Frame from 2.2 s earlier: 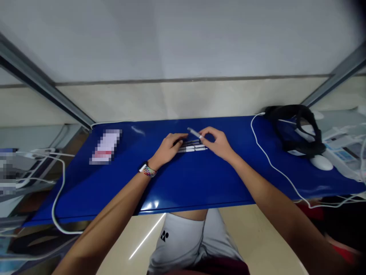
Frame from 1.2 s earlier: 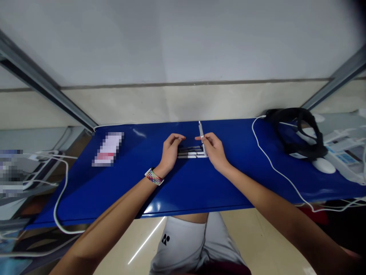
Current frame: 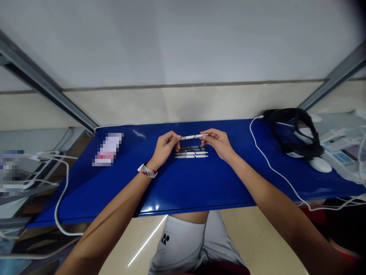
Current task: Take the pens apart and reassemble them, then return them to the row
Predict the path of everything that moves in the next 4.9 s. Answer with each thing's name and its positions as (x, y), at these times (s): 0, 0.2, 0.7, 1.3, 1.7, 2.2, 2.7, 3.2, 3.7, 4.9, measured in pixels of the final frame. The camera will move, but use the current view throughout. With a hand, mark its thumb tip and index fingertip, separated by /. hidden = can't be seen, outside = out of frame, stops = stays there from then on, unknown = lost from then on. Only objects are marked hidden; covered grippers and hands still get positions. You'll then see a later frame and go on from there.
left hand: (182, 136)/(179, 143) (177, 131)/(177, 145) (182, 138)/(180, 133) (180, 137)/(179, 131) (176, 133)/(177, 137) (175, 133)/(175, 132) (176, 133)/(175, 132) (175, 132)/(175, 131) (177, 134)/(177, 132) (181, 138)/(182, 132)
right hand: (202, 136)/(202, 134) (201, 137)/(200, 134) (203, 135)/(203, 133) (204, 134)/(203, 132) (206, 133)/(205, 130) (211, 131)/(210, 129) (217, 131)/(215, 128) (217, 130)/(215, 128) (214, 130)/(213, 129) (204, 135)/(204, 133)

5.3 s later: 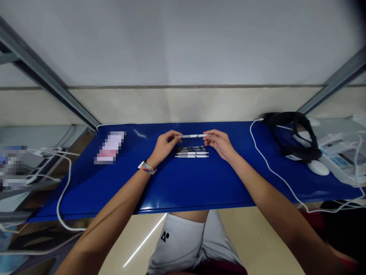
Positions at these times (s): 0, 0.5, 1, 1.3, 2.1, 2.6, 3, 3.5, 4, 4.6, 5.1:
right hand: (206, 136)/(205, 134) (212, 132)/(207, 130) (212, 130)/(206, 129) (214, 129)/(206, 128) (212, 129)/(208, 129) (212, 128)/(208, 128) (212, 128)/(209, 128) stops

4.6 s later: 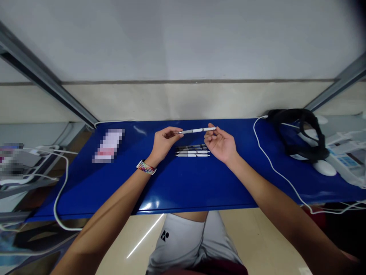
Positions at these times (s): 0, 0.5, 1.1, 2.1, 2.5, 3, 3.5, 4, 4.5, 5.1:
white pen with grey grip: (197, 131) (198, 130) (198, 131) (194, 138) (193, 142) (193, 144) stops
left hand: (184, 135)/(182, 131) (185, 136)/(183, 132) (184, 135)/(182, 132) (182, 137)/(182, 137) (182, 141)/(183, 144) (180, 143)/(182, 145) (182, 138)/(184, 140) (179, 133)/(184, 136) (178, 134)/(183, 138) (177, 132)/(181, 137)
right hand: (214, 128)/(212, 125) (215, 127)/(212, 125) (214, 127)/(212, 126) (204, 139)/(205, 137) (206, 140)/(203, 140) (205, 141)/(203, 143) (205, 140)/(202, 140) (205, 136)/(202, 134) (203, 138)/(198, 137) (192, 158)/(190, 160)

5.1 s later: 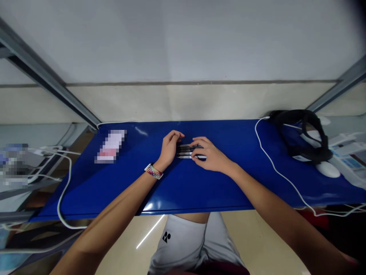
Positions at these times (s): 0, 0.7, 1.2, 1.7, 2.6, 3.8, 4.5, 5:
white pen with grey grip: (192, 157) (193, 158) (198, 139) (198, 135) (197, 134) (196, 133) (198, 130) (199, 130)
left hand: (179, 133)/(182, 138) (181, 133)/(185, 139) (188, 139)/(190, 139) (185, 136)/(185, 139) (184, 135)/(184, 138) (181, 132)/(180, 141) (178, 130)/(179, 132) (179, 131)/(179, 133)
right hand: (194, 158)/(192, 161) (194, 161)/(195, 160) (202, 140)/(203, 137) (207, 135)/(206, 133) (208, 134)/(208, 132) (209, 133)/(210, 130) (216, 130)/(215, 128) (220, 129)/(218, 127)

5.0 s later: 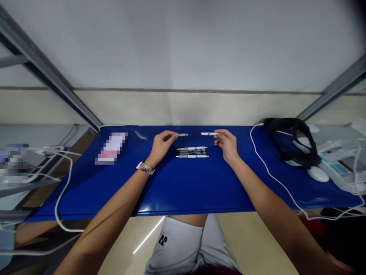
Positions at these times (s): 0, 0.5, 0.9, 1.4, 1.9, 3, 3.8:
left hand: (179, 135)/(179, 137) (181, 138)/(181, 135) (182, 139)/(182, 138) (182, 137)/(177, 149) (184, 141)/(185, 136) (183, 140)/(184, 139) (185, 141)/(184, 140)
right hand: (217, 134)/(216, 132) (216, 134)/(215, 133) (208, 139)/(208, 137) stops

